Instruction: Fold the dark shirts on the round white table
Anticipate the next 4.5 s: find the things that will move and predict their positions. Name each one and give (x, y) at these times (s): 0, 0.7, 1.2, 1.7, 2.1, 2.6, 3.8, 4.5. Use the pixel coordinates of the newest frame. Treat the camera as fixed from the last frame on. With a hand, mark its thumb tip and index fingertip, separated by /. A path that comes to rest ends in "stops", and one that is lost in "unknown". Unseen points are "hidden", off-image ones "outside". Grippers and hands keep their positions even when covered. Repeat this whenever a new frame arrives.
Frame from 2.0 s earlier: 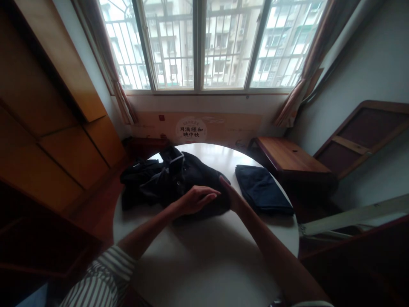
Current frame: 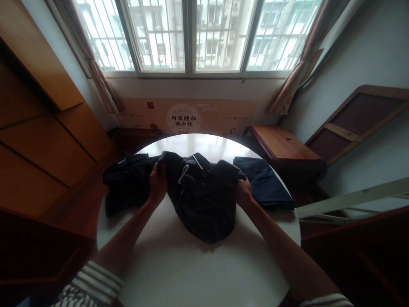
dark grey polo shirt with white trim: (203, 198) (193, 172) (199, 177) (206, 218) (203, 219) (202, 224) (204, 223) (207, 225)
left hand: (165, 166)/(169, 165) (157, 124)/(158, 124) (196, 214)/(197, 194) (179, 252)/(178, 253) (191, 177)/(187, 163) (156, 161)/(154, 154) (198, 163)/(196, 161) (210, 178)/(214, 176)
right hand: (232, 171)/(230, 166) (251, 130)/(247, 127) (227, 207)/(223, 194) (243, 290)/(244, 283) (204, 204)/(205, 194) (208, 206)/(212, 211) (225, 198)/(231, 177) (270, 191)/(266, 192)

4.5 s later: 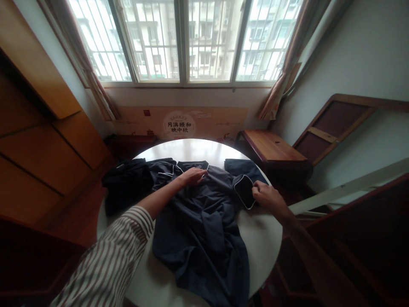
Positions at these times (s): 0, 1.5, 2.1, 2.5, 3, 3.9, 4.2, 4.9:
dark grey polo shirt with white trim: (201, 222) (202, 207) (200, 216) (199, 216) (195, 215) (200, 209) (199, 205) (196, 203)
left hand: (203, 179)/(207, 177) (187, 268)/(191, 228) (140, 250)/(147, 255) (179, 164)/(176, 159) unknown
right hand: (255, 188)/(253, 189) (236, 240)/(229, 215) (235, 275)/(248, 279) (190, 196)/(189, 184) (187, 193)/(187, 182) (186, 183)/(186, 174) (198, 231)/(192, 210) (258, 247)/(247, 248)

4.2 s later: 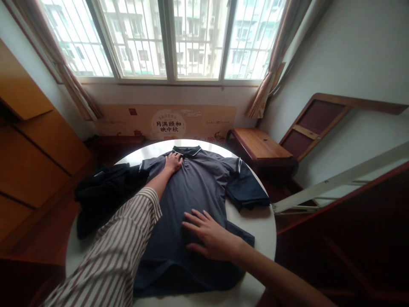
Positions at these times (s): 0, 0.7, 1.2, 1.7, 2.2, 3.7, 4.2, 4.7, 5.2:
dark grey polo shirt with white trim: (190, 211) (186, 213) (188, 214) (186, 220) (190, 217) (183, 217) (187, 215) stops
left hand: (183, 158)/(182, 155) (142, 279)/(151, 271) (136, 286)/(152, 271) (137, 265)/(140, 274) (193, 202)/(194, 190) (161, 177)/(166, 172) (146, 160)/(143, 154) (176, 167)/(176, 165) (160, 158)/(157, 155)
right hand: (188, 245)/(182, 220) (253, 257)/(242, 258) (261, 277)/(253, 278) (251, 223)/(253, 228) (228, 157)/(234, 157) (177, 215)/(173, 207) (162, 279)/(149, 249) stops

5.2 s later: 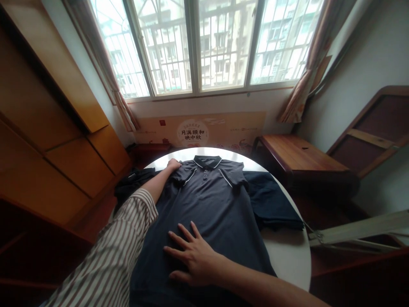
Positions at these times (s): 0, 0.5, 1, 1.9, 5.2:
dark grey polo shirt with white trim: (203, 222) (200, 221) (203, 224) (200, 233) (202, 228)
left hand: (181, 165)/(178, 162) (177, 161)/(176, 157) (197, 170)/(195, 165) (116, 298)/(138, 287) unknown
right hand: (172, 282)/(164, 249) (174, 291)/(161, 256) (174, 301)/(158, 267) outside outside

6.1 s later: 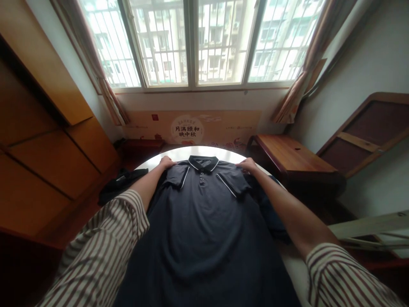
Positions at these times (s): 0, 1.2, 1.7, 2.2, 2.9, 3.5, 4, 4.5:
dark grey polo shirt with white trim: (203, 226) (205, 228) (204, 230) (206, 233) (240, 253) (246, 258) (239, 250) (225, 240)
left hand: (176, 164)/(173, 163) (177, 159)/(178, 158) (170, 167)/(166, 163) (172, 161)/(171, 158) (227, 147)/(226, 142) unknown
right hand: (233, 167)/(238, 167) (207, 178)/(205, 172) outside outside outside outside/(312, 300) (289, 301)/(285, 289) outside/(280, 263)

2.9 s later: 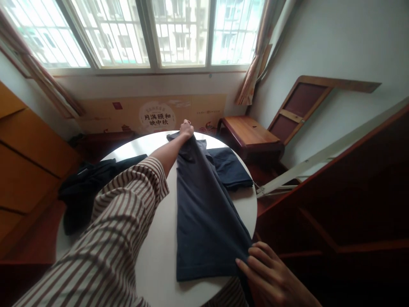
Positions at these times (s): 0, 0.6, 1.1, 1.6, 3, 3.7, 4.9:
dark grey polo shirt with white trim: (203, 206) (206, 207) (205, 206) (194, 202) (178, 220) (179, 207) (178, 209)
right hand: (255, 272)/(235, 267) (244, 232)/(244, 217) (231, 222)/(232, 218) (223, 226)/(229, 204) (197, 203)/(200, 206) (189, 171)/(190, 169) (184, 173)/(181, 166)

